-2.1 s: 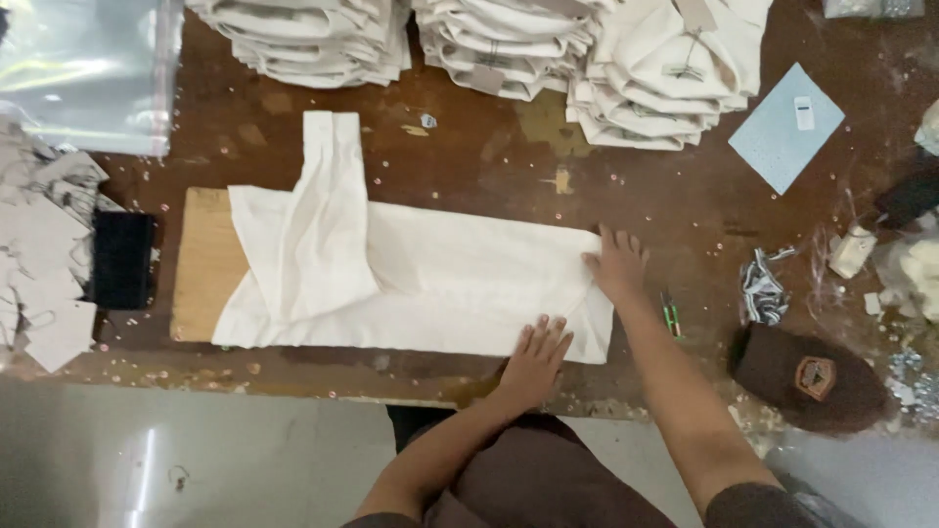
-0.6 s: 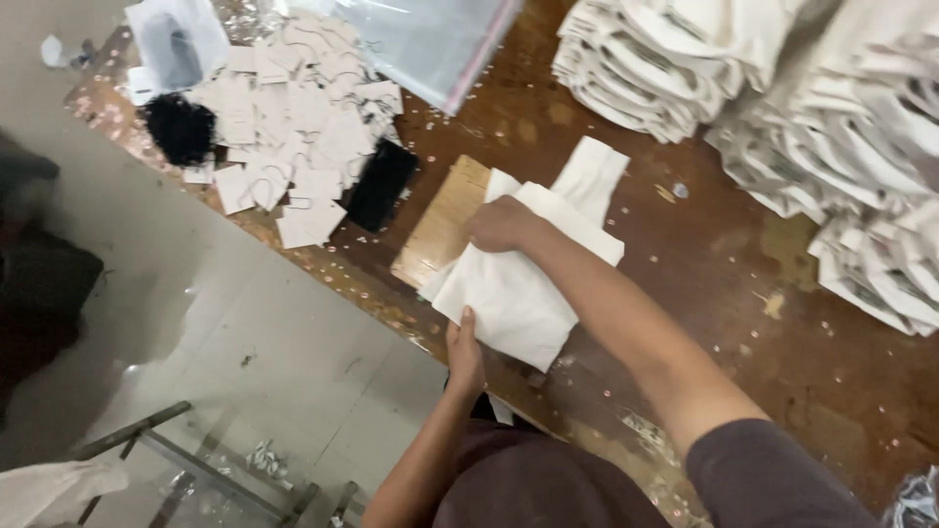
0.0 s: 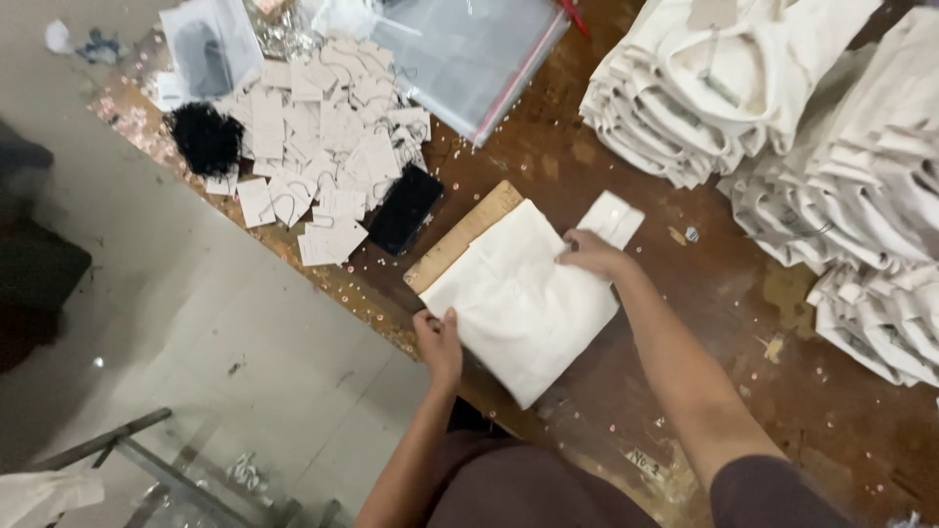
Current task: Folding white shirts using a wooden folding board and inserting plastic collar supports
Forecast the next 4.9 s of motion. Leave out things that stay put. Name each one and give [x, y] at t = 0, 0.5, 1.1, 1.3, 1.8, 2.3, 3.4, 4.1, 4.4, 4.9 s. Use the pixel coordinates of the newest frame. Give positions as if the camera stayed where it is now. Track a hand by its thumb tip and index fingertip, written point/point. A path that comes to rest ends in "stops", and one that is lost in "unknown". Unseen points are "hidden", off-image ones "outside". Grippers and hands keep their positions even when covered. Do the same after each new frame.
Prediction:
white long-sleeved shirt: [521, 304] [536, 319] [555, 322] [552, 323] [554, 319] [518, 229] [538, 242] [534, 245] [537, 246] [540, 260]
wooden folding board: [462, 239] [588, 389] [591, 355] [618, 388] [766, 381] stops
paper hang tag with black string: hidden hidden hidden hidden hidden hidden [502, 260] [591, 387] [581, 382] [588, 382]
left hand: [449, 310]/[437, 314] [497, 412]/[505, 405] [525, 392]/[509, 381] [520, 388]/[499, 380] [509, 377]/[504, 392] [392, 210]/[379, 212] [504, 283]/[484, 285] [520, 318]/[525, 310] [542, 329]/[540, 325] [536, 296]/[533, 298]
right hand: [558, 255]/[564, 236] [582, 315]/[570, 309] [596, 377]/[604, 370] [671, 433]/[676, 423] [617, 388]/[640, 354] [469, 282]/[480, 254] [543, 328]/[534, 333] [538, 332]/[537, 329] [537, 322]/[532, 323] [539, 355]/[541, 338]

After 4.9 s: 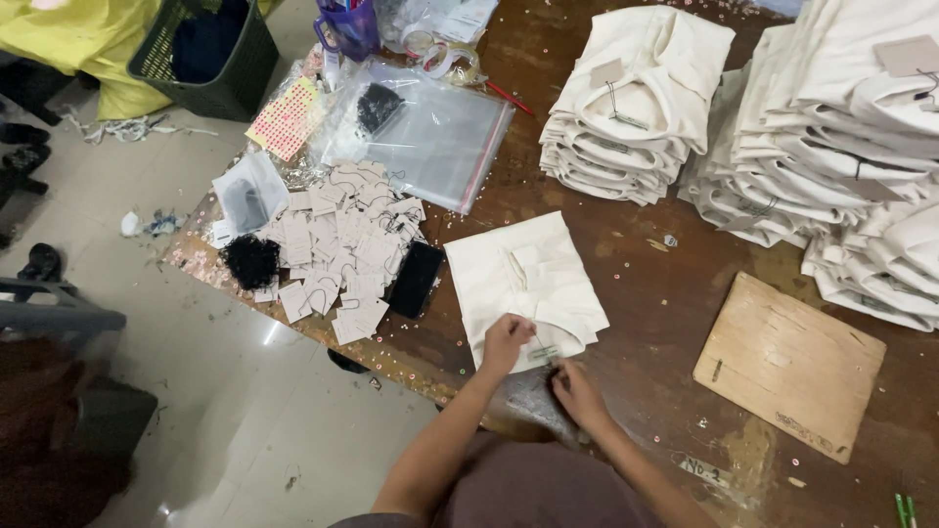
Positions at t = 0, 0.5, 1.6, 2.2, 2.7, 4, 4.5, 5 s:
white long-sleeved shirt: [525, 289] [529, 284] [527, 284] [524, 285] [526, 281] [542, 351] [715, 286] outside
paper hang tag with black string: [609, 397] [615, 393] [556, 372] [552, 372] [550, 360] [542, 384] [755, 302] hidden
left hand: [532, 322]/[531, 325] [537, 323]/[532, 306] [547, 351]/[559, 326] [551, 346]/[561, 325] [535, 346]/[531, 326] [524, 375]/[482, 361] [718, 269]/[693, 242] outside
right hand: [554, 379]/[553, 364] [572, 390]/[568, 384] [559, 350]/[557, 349] [557, 346]/[556, 347] [563, 350]/[566, 354] [583, 358]/[595, 361] [815, 271]/[814, 252] outside

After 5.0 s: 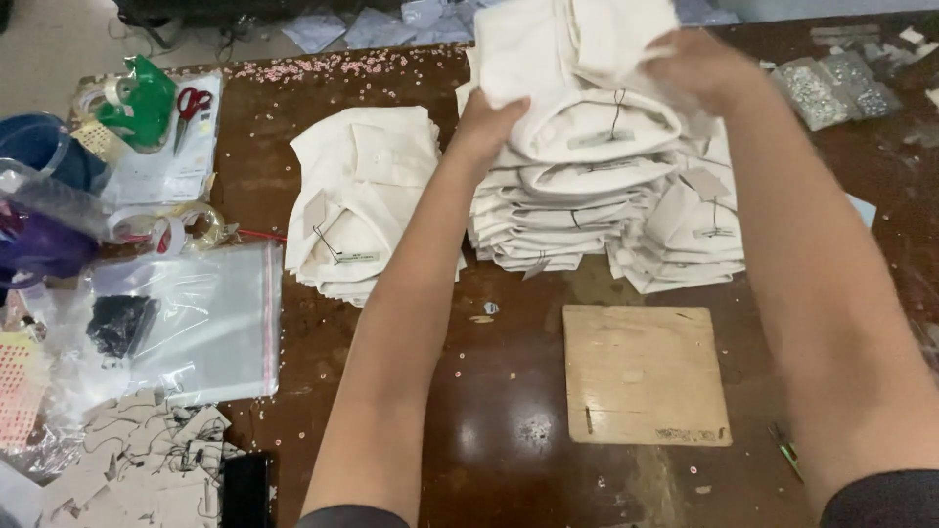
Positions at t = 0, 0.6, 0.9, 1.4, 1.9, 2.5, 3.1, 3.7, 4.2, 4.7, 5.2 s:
white long-sleeved shirt: [584, 76] [564, 80] [562, 78] [562, 78] hidden hidden hidden hidden hidden hidden hidden
white long-sleeved shirt: hidden hidden hidden hidden outside outside outside outside outside [468, 451] [490, 460]
left hand: [526, 88]/[505, 75] [484, 121]/[448, 107] [446, 182]/[427, 161] outside outside outside outside outside outside outside [406, 435]/[399, 407]
right hand: [653, 61]/[651, 40] [641, 48]/[639, 32] [709, 96]/[706, 76] outside outside outside outside outside outside [428, 457]/[423, 423] [564, 490]/[584, 463]

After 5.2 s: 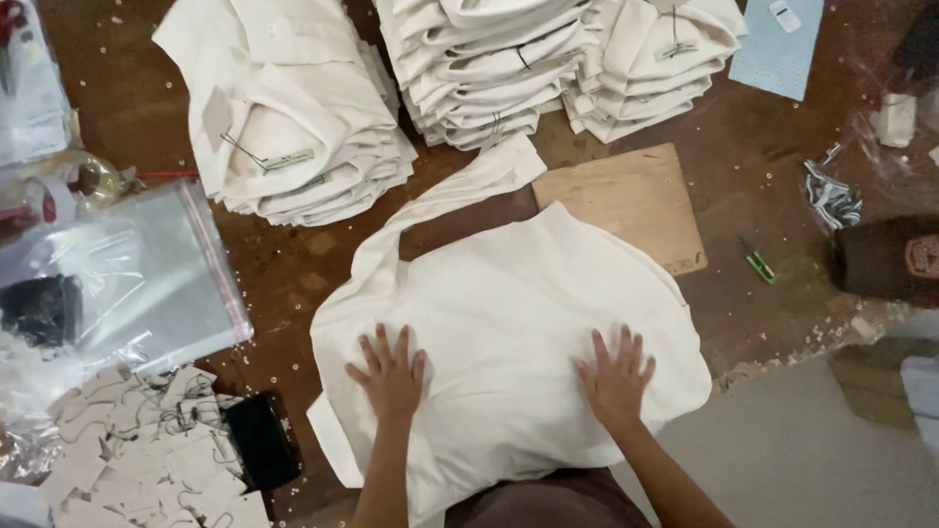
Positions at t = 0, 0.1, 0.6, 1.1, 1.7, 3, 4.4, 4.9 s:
wooden folding board: [628, 205] [628, 205] [640, 197] [527, 281] [375, 395] [327, 398] stops
white long-sleeved shirt: [506, 352] [505, 339] [511, 324] [512, 327] [512, 327] [515, 300] [506, 301] [506, 320]
left hand: [420, 352]/[405, 328] [420, 342]/[404, 317] [542, 317]/[538, 288] [422, 440]/[404, 417] [312, 516]/[290, 497] [362, 484]/[317, 460] [370, 384]/[367, 392] [342, 301]/[335, 293]
right hand: [581, 359]/[594, 330] [569, 311]/[575, 282] [676, 216]/[713, 218] unknown

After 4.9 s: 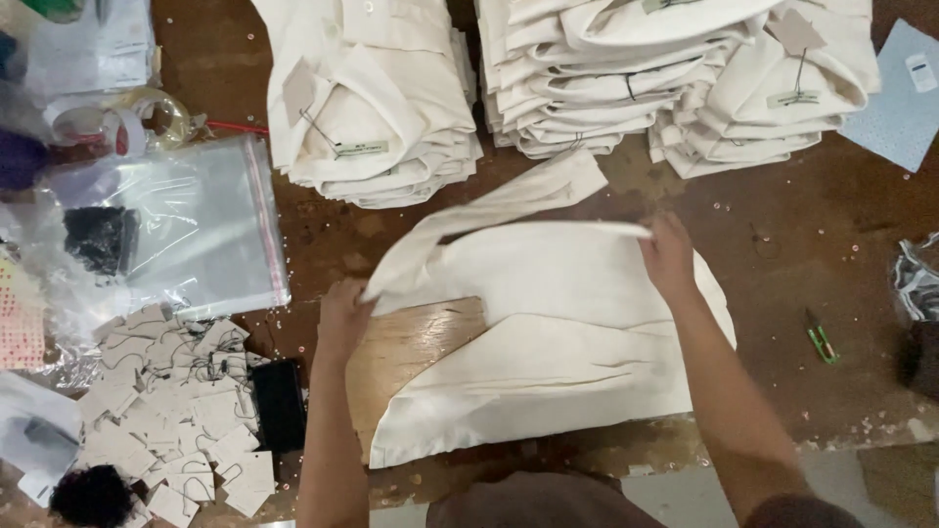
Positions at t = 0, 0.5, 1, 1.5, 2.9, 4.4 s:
white long-sleeved shirt: [536, 337] [540, 363] [537, 374] [541, 367] [521, 354] [432, 378]
left hand: [382, 294]/[377, 284] [395, 397]/[402, 373] [373, 396]/[386, 382] [395, 447]/[388, 445] [715, 421]/[706, 392] [359, 486]/[360, 484]
right hand: [643, 233]/[643, 222] [580, 276]/[571, 258] [597, 478]/[585, 472] [416, 326]/[433, 289] [669, 294]/[664, 288] [373, 349]/[368, 322]

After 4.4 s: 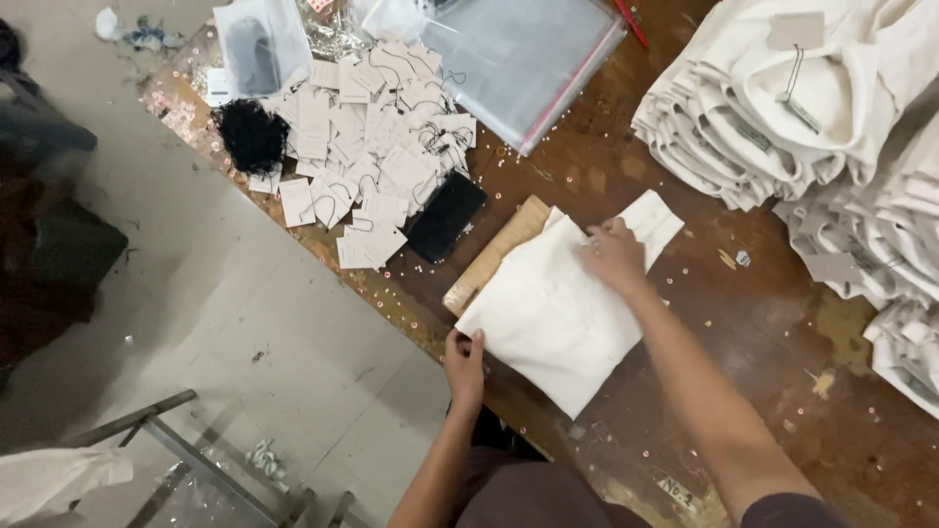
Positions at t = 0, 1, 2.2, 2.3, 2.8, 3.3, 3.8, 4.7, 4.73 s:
wooden folding board: [499, 252] [615, 415] [771, 424] stops
white long-sleeved shirt: [555, 315] [585, 340] [544, 287] [547, 283] [552, 273] stops
paper hang tag with black string: hidden hidden hidden hidden [416, 170] [476, 261] [549, 370] hidden hidden
left hand: [475, 332]/[459, 332] [560, 432]/[549, 423] [427, 274]/[420, 275] [406, 231]/[395, 227] [429, 200]/[428, 202] [575, 338]/[576, 335] [608, 378]/[607, 377] [553, 386]/[568, 354] [559, 385]/[572, 351]
right hand: [577, 252]/[585, 231] [656, 432]/[656, 427] [515, 336]/[538, 304] [513, 330]/[537, 298] [520, 315]/[543, 283] [565, 341]/[563, 340] [607, 382]/[607, 372] [714, 413]/[716, 434] [704, 407]/[706, 425]

